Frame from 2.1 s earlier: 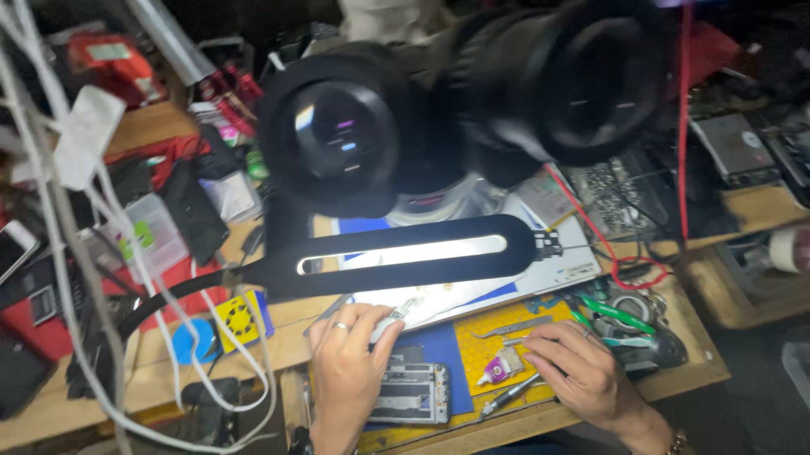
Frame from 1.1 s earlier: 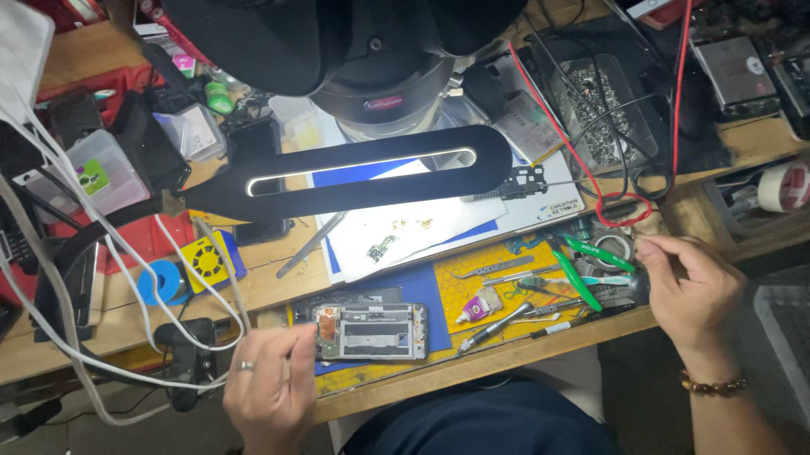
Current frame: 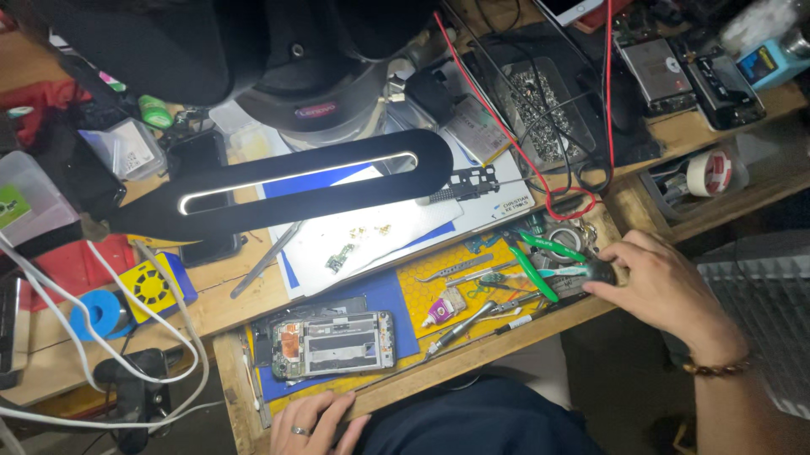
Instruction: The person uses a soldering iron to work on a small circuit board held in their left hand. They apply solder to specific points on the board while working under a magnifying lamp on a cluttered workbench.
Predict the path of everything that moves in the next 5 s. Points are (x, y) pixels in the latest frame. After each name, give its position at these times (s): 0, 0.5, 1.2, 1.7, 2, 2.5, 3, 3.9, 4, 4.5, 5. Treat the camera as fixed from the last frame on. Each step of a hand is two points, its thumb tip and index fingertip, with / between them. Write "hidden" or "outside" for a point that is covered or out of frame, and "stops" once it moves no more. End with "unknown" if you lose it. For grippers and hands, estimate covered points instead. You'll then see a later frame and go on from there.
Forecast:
small round spool of desoldering wick: (601, 270) (498, 301) (382, 315) (348, 327) (345, 335) (344, 345) hidden hidden hidden hidden hidden
left hand: (362, 418)/(347, 396) (429, 361)/(413, 338) (383, 312)/(374, 295) (352, 317)/(353, 303) (369, 321)/(366, 310) (365, 321)/(365, 318) (356, 339)/(347, 339) (235, 146)/(238, 145) stops
right hand: (590, 288)/(606, 260) (512, 321)/(490, 272) (409, 300)/(398, 286) (415, 292)/(411, 294) (415, 296)/(416, 305) (384, 325)/(382, 311) (399, 318)/(401, 317) (461, 314)/(459, 306) stops

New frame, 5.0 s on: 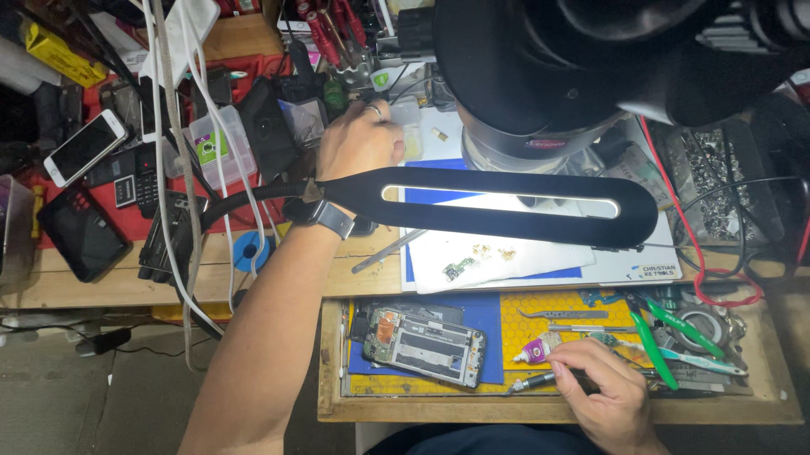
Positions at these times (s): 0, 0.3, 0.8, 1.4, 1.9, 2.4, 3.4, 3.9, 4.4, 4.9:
small round spool of desoldering wick: hidden hidden hidden hidden (421, 277) (428, 271) (427, 269) (431, 288) stops
soldering iron with green grip: hidden hidden hidden hidden (751, 257) (548, 301) (532, 310) (534, 311) stops
left hand: (397, 144)/(394, 145) (396, 145)/(393, 146) (399, 227)/(396, 218) (441, 272)/(442, 265) (446, 262)/(442, 267) (453, 261)/(445, 267) (452, 260)/(445, 262) (454, 283)/(453, 269) (452, 290)/(451, 280) (453, 283)/(451, 280)
right hand: (556, 365)/(557, 356) (556, 365)/(555, 356) (707, 112)/(702, 107) outside (694, 278)/(698, 254) (526, 301)/(529, 280) (513, 312)/(516, 290) stops

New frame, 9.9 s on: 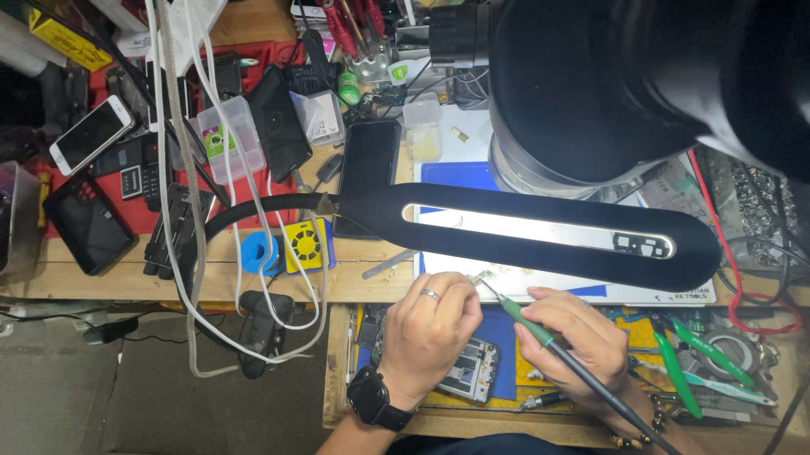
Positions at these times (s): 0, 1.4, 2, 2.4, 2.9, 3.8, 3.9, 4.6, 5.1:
soldering iron with green grip: (545, 337) (543, 340) (542, 340) (543, 341) (545, 338) (705, 206) (700, 190) (685, 197) (694, 212)
right hand: (519, 328)/(529, 310) (516, 330)/(528, 312) (516, 330)/(528, 314) (518, 328)/(529, 312) (524, 327)/(532, 310) (624, 232)/(679, 214) (589, 221)/(664, 194) (563, 234)/(645, 199) (591, 248)/(663, 222)

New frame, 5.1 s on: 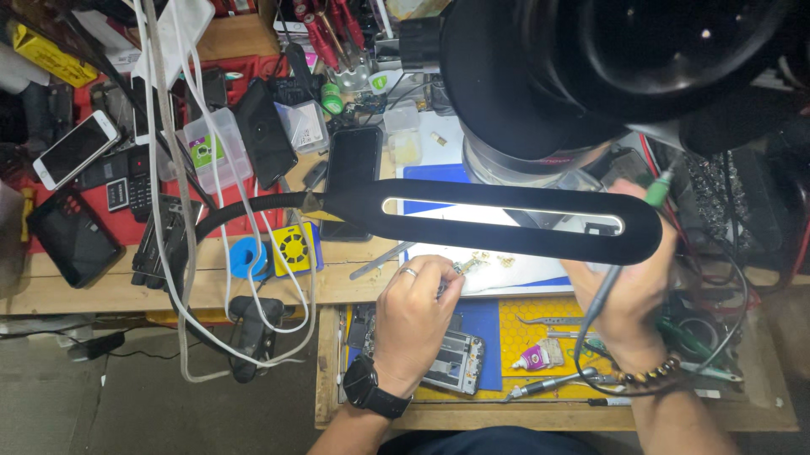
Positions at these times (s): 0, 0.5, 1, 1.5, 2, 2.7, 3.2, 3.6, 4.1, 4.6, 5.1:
soldering iron with green grip: (652, 202) (602, 339) (550, 314) (545, 318) (529, 326) (521, 328) (522, 329) (517, 331) stops
left hand: (458, 280)/(449, 277) (457, 281)/(449, 267) (455, 282)/(451, 275) (456, 277)/(452, 273) (445, 296)/(448, 286) (444, 297)/(450, 281) (458, 280)/(456, 275) stops
right hand: (563, 240)/(625, 213) (591, 342)/(595, 309) (522, 305)/(528, 283) (517, 308)/(524, 288) (502, 316)/(508, 299) (496, 316)/(503, 298) (497, 317)/(503, 299) (496, 319)/(500, 300) stops

